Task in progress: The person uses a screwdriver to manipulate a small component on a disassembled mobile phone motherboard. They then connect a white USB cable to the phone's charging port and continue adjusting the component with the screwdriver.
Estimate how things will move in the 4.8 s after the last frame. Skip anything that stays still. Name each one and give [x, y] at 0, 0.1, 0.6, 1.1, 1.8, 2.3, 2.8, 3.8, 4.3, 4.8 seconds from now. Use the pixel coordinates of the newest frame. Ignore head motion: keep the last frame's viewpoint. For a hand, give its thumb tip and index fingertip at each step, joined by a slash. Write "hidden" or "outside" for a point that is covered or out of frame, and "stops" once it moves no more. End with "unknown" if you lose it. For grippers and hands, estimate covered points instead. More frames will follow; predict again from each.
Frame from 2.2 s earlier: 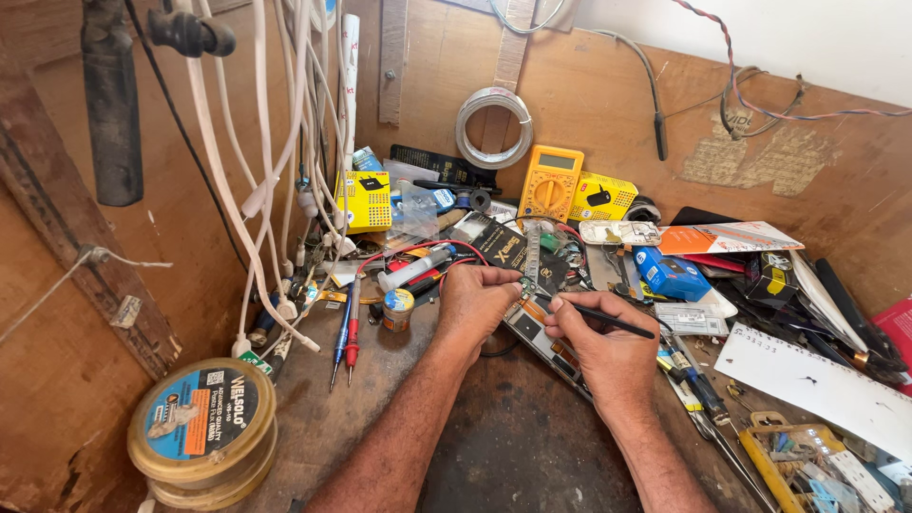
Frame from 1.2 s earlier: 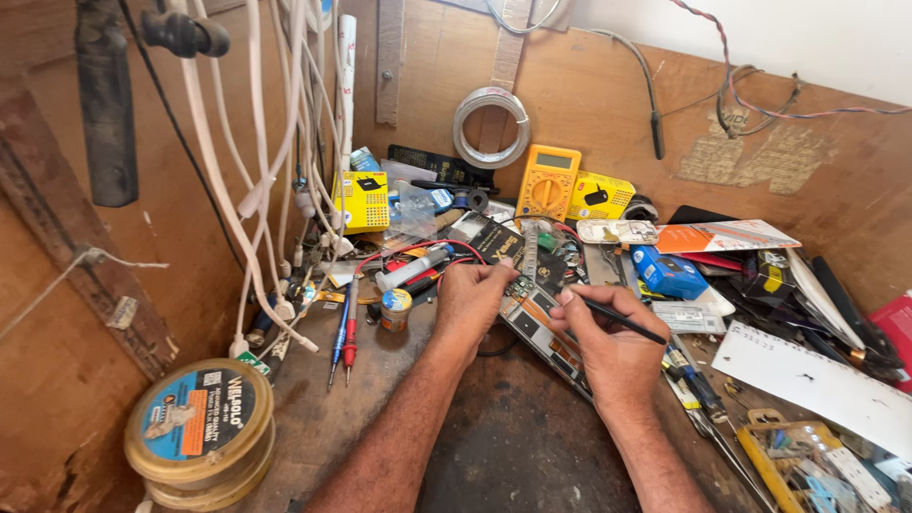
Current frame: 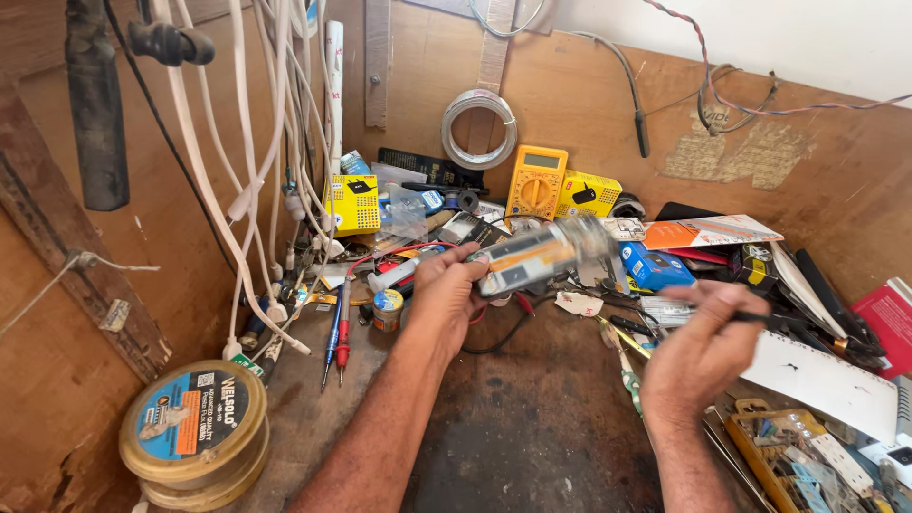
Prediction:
disassembled mobile phone: [542, 256] [537, 244] [540, 273] [542, 274] [552, 287] [518, 335] [534, 331] [534, 331] [534, 331] [530, 317]
thin black screwdriver tool: [720, 311] [688, 291] [619, 317] hidden hidden hidden hidden hidden hidden hidden
white USB cable: hidden hidden hidden hidden hidden outside outside [548, 289] [479, 461] [485, 446]
left hand: [486, 263]/[485, 247] [492, 260]/[497, 249] [515, 275]/[509, 255] [528, 264]/[529, 258] [503, 227]/[504, 227] [489, 175]/[514, 205] outside [559, 332]/[539, 318] [487, 324]/[469, 333] [482, 291]/[473, 302]
right hand: [735, 284]/[708, 290] [681, 280]/[676, 293] [604, 321]/[626, 319] [603, 300]/[618, 305] [587, 290]/[573, 312] [549, 309]/[551, 324] [545, 317]/[555, 328] [567, 299]/[547, 310] [577, 310]/[573, 309] [587, 312]/[584, 312]

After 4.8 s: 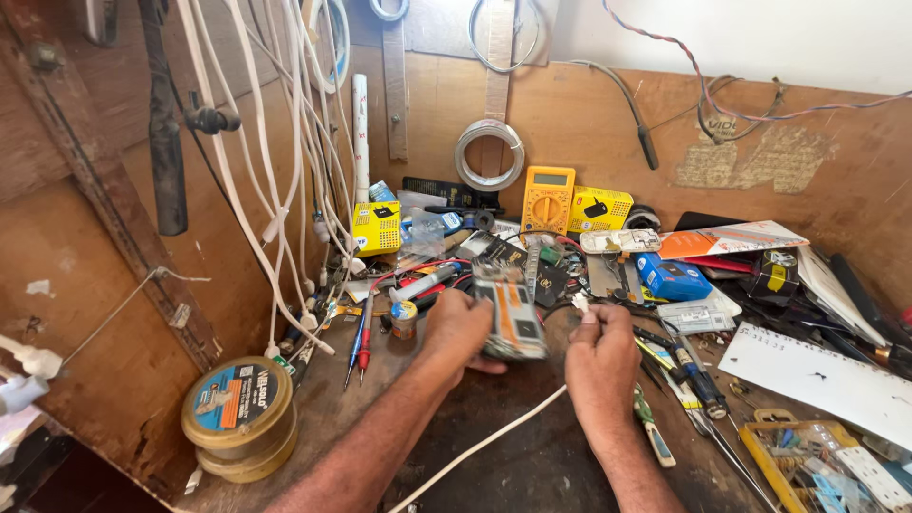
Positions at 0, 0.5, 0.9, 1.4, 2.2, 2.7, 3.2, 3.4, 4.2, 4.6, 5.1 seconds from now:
disassembled mobile phone: [509, 313] [501, 264] [497, 265] [477, 260] [465, 260] [472, 263] [468, 262] [463, 261] [460, 259] [460, 260] [448, 256]
white USB cable: [492, 437] [506, 432] [503, 435] [502, 436] [523, 453] [521, 454] [520, 456] [519, 457] [520, 463] [520, 467] [512, 456]
left hand: [491, 298]/[486, 309] [505, 294]/[502, 277] [510, 295]/[518, 286] [511, 304]/[509, 286] [507, 288]/[511, 285] [508, 290]/[515, 292] [508, 291]/[511, 288] [508, 292]/[508, 283] [511, 296]/[508, 282] [515, 303]/[512, 291] [509, 297]/[503, 282]
right hand: [590, 315]/[590, 316] [553, 307]/[557, 314] [554, 311]/[557, 317] [560, 304]/[562, 311] [533, 311]/[530, 316] [536, 308]/[530, 313] [536, 311]/[535, 319] [534, 311]/[533, 320] [530, 316]/[530, 326] [528, 319]/[528, 335] [526, 320]/[531, 322]

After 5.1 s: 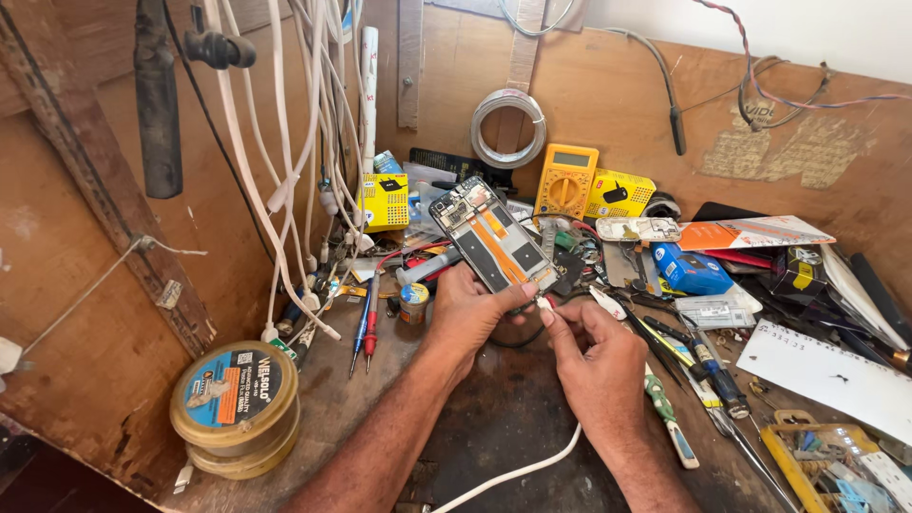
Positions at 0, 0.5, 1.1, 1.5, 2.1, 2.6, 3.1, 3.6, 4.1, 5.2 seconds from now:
disassembled mobile phone: [493, 242] [535, 271] [535, 312] [543, 334] [547, 337] [549, 336] [548, 336] [548, 335] [548, 348] [546, 368]
white USB cable: [534, 466] [584, 415] [565, 439] [554, 459] stops
left hand: [531, 289]/[523, 272] [556, 321]/[551, 299] [523, 303]/[511, 258] [534, 321]/[513, 255] [540, 324]/[528, 258] [540, 322]/[525, 257] [538, 322]/[537, 261] [537, 323]/[530, 257] [546, 316]/[547, 281] [502, 273]/[501, 282]
right hand: [549, 316]/[553, 318] [606, 288]/[589, 308] [574, 304]/[577, 313] [574, 297]/[569, 290] [572, 298]/[561, 291] [583, 296]/[573, 291] [586, 298]/[577, 291] [592, 300]/[582, 295] [573, 313]/[584, 297] [597, 318]/[589, 310]

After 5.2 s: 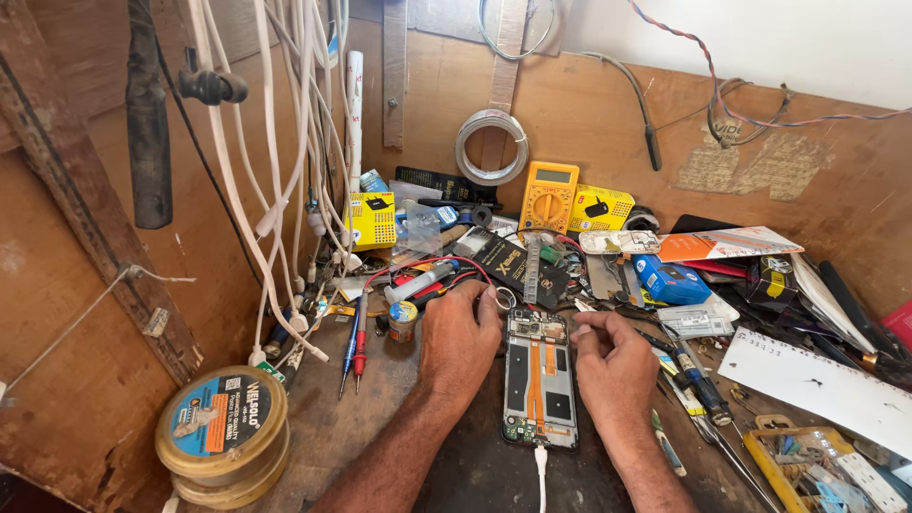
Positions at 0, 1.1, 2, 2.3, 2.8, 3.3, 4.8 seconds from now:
red multimeter probe: [359, 343] [359, 343] [454, 262] [491, 231] [473, 254] [466, 252] [486, 247]
left hand: [493, 289]/[492, 297] [515, 300]/[510, 296] [384, 312]/[361, 262] [501, 250]/[469, 202] [487, 258]/[482, 253] [477, 249]/[475, 250] [513, 260]/[520, 285]
right hand: [587, 330]/[579, 322] [586, 321]/[584, 310] [584, 323]/[579, 312] [583, 324]/[578, 312] [572, 316]/[568, 306] [693, 308]/[691, 316] [516, 309]/[513, 290]

